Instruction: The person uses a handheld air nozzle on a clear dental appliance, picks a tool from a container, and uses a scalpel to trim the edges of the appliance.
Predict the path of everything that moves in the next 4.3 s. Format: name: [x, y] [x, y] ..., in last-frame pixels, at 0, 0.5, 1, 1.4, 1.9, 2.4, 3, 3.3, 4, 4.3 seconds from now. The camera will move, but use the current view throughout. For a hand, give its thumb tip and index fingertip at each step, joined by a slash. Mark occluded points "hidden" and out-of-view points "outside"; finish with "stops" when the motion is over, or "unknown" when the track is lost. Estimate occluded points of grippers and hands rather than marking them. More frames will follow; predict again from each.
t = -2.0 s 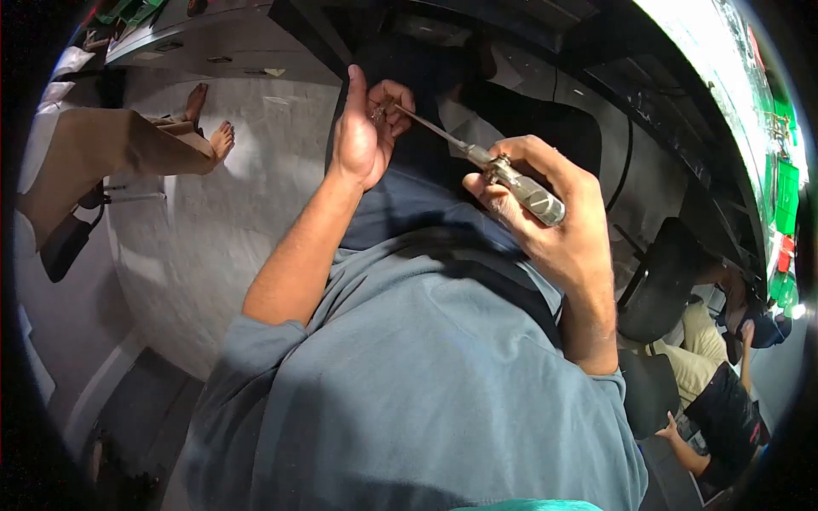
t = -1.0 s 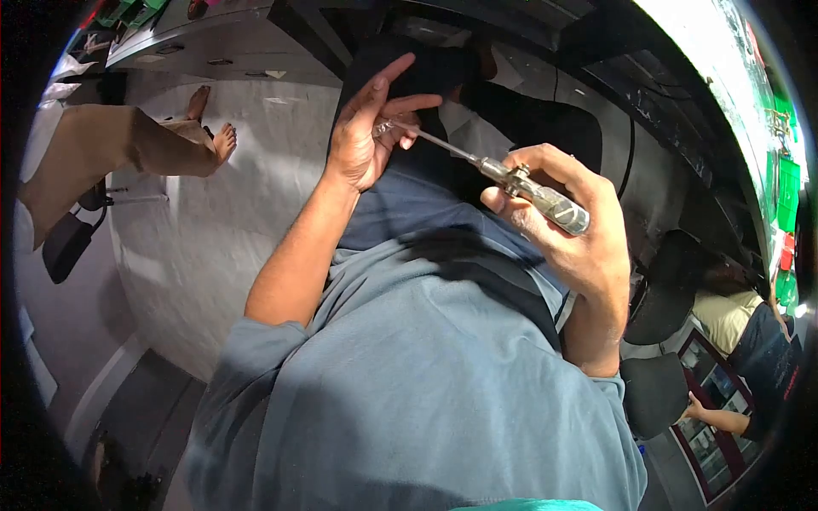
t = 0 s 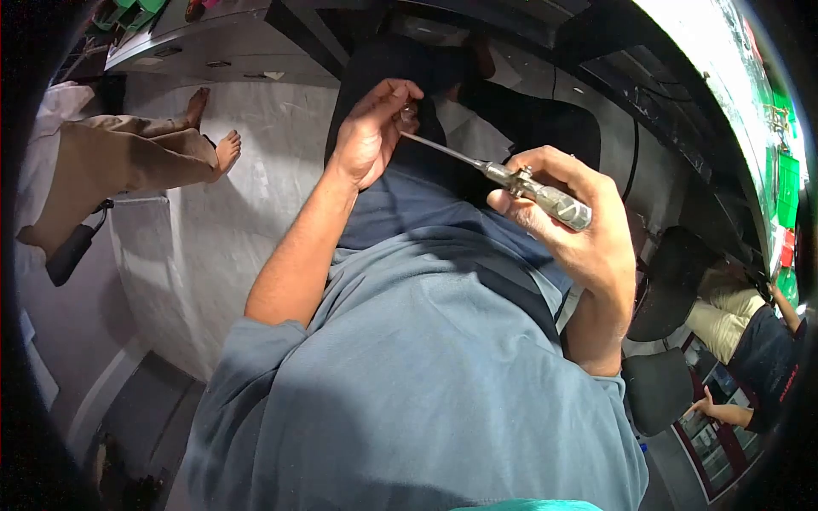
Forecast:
metal air nozzle gun: [525, 188] [530, 170] [523, 161] [517, 159] [507, 167] [504, 173] [544, 230] [618, 211] [695, 216] [688, 206]
clear dental aligner: [406, 112] [415, 107] [411, 109] [410, 108] [407, 107] [404, 106] [406, 95] [407, 103] outside hidden
left hand: [399, 88]/[414, 90] [413, 83]/[421, 84] [410, 87]/[438, 91] [407, 88]/[433, 89] [404, 84]/[434, 87] [400, 80]/[433, 82] [404, 66]/[425, 77] [412, 66]/[428, 83] outside unknown
right hand: [508, 198]/[516, 167] [511, 183]/[524, 151] [505, 171]/[519, 144] [500, 170]/[514, 144] [491, 180]/[503, 147] [489, 185]/[500, 156] [532, 243]/[534, 216] [600, 216]/[602, 205] [709, 226]/[705, 205] [680, 206]/[678, 182]

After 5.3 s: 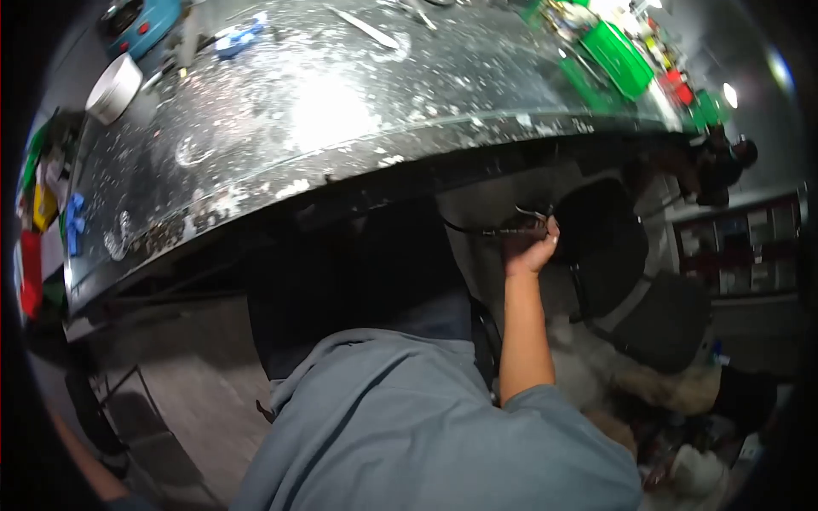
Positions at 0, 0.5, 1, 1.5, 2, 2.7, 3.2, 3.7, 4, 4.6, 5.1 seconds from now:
white round container of burs: [114, 88] [114, 88] [115, 84] [149, 95] [236, 136] hidden hidden [225, 141] [233, 133] [241, 126] [229, 116]
scalpel blade: hidden hidden hidden hidden hidden hidden hidden [274, 85] [300, 90] [241, 88] [235, 56]
scalpel blade: hidden hidden hidden hidden hidden hidden hidden [276, 85] [304, 91] [242, 97] [235, 66]

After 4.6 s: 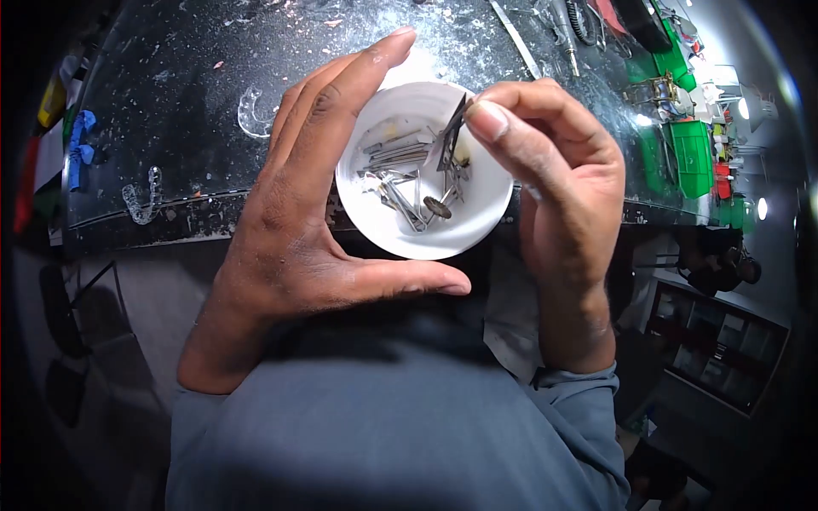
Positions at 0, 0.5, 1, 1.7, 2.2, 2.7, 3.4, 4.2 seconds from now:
white round container of burs: [424, 171] [434, 174] [434, 174] [434, 172] [414, 167] [415, 164] [441, 126] [441, 126]
scalpel blade: [450, 126] [478, 89] [485, 85] [531, 87] [591, 228] [596, 220] [589, 145] [567, 138]
scalpel blade: [450, 143] [472, 106] [480, 118] hidden hidden hidden hidden hidden
left hand: [429, 270]/[411, 47] [440, 181]/[422, 143] [441, 186]/[457, 174] [454, 271]/[392, 51] [424, 241]/[355, 65] [436, 235]/[351, 69] [414, 219]/[380, 70] [428, 163]/[412, 128]
right hand: [490, 127]/[480, 110] [522, 120]/[522, 81] [546, 120]/[539, 74] [589, 111]/[567, 95] [605, 216]/[605, 195] [606, 212]/[597, 181] [580, 150]/[585, 136] [558, 146]/[571, 131]

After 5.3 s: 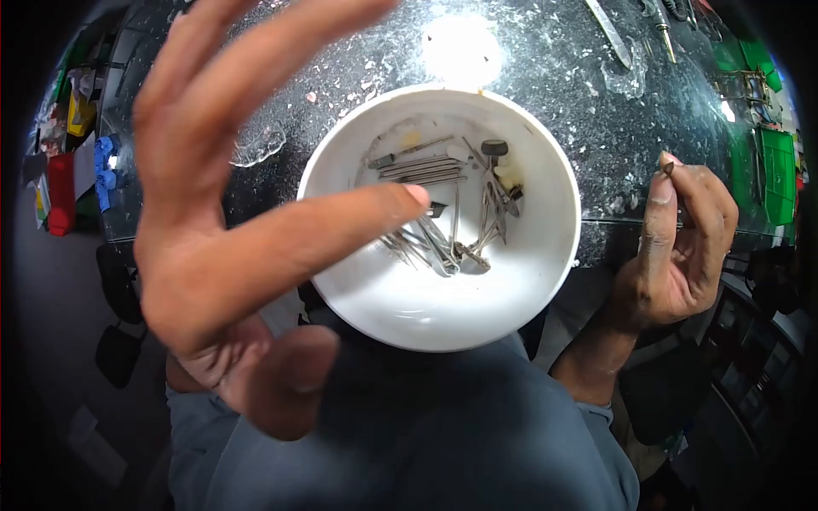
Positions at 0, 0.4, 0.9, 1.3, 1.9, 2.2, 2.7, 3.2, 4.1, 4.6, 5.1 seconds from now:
white round container of burs: [438, 217] [438, 217] [438, 217] [438, 217] [399, 258] hidden [92, 90] stops
steel scalpel handle: [610, 32] [610, 32] [610, 32] [610, 32] [610, 32] [610, 32] [610, 32] [639, 21] [705, 20] hidden hidden
left hand: [339, 307]/[362, 158] [432, 171]/[410, 83] [475, 235]/[447, 69] [403, 352]/[420, 35] unknown
right hand: [662, 179]/[671, 160] [659, 180]/[671, 160] [650, 174]/[668, 156] [652, 174]/[667, 159] [670, 184]/[702, 156] [678, 190]/[700, 166] [697, 202]/[721, 189] [715, 230]/[730, 218] [721, 227]/[732, 211] unknown

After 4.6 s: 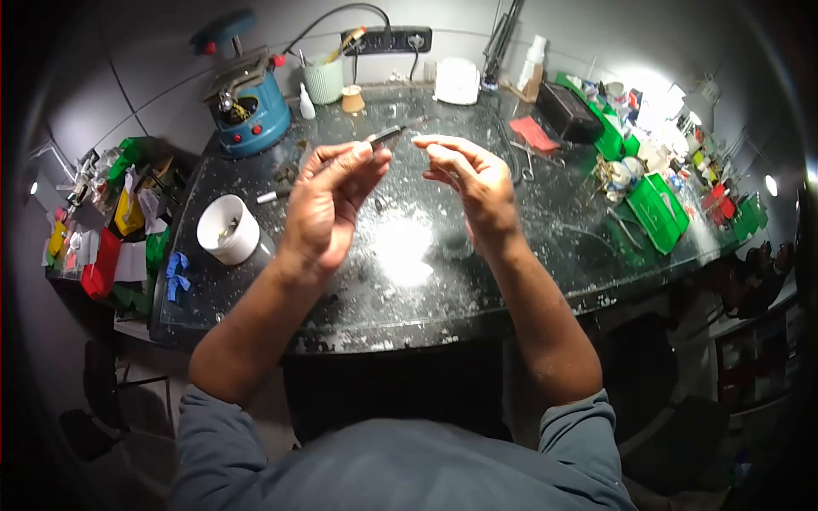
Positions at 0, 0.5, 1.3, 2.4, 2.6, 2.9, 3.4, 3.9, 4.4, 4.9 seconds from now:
steel scalpel handle: [381, 137] [389, 191] [392, 188] [396, 202] [397, 200] [397, 205] [415, 203] [417, 203] [426, 210] [455, 263]
scalpel blade: hidden hidden hidden [487, 187] [437, 203] [421, 211] [442, 181] [431, 174] hidden hidden
left hand: [355, 151]/[359, 145] [382, 182]/[409, 195] [397, 192]/[400, 198] [411, 212]/[406, 214] [416, 212]/[419, 217] [414, 216]/[420, 222] [412, 210]/[438, 216] [413, 211]/[439, 219] [414, 220]/[437, 225] [377, 458]/[398, 441]
right hand: [442, 149]/[426, 143] [420, 149]/[404, 151] [407, 166]/[404, 165] [489, 203]/[502, 188] [446, 221]/[459, 200] [428, 222]/[428, 211] [458, 172]/[450, 167] [446, 164]/[439, 157] [421, 194]/[406, 190] [434, 435]/[422, 426]

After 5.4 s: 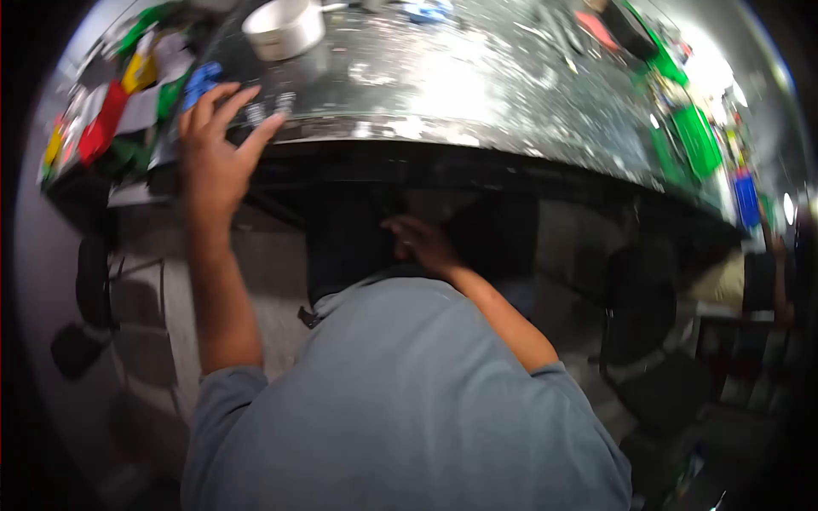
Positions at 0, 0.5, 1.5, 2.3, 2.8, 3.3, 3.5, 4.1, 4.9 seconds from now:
clear dental aligner: [270, 107] [360, 142] hidden outside outside outside outside outside outside
steel scalpel handle: [586, 124] [599, 183] [628, 21] outside outside outside outside outside outside
left hand: [263, 117]/[246, 91] [348, 168]/[365, 155] outside outside outside outside outside outside outside
right hand: [397, 233]/[386, 234] [598, 179]/[599, 162] [636, 37]/[630, 40] outside outside outside outside outside outside

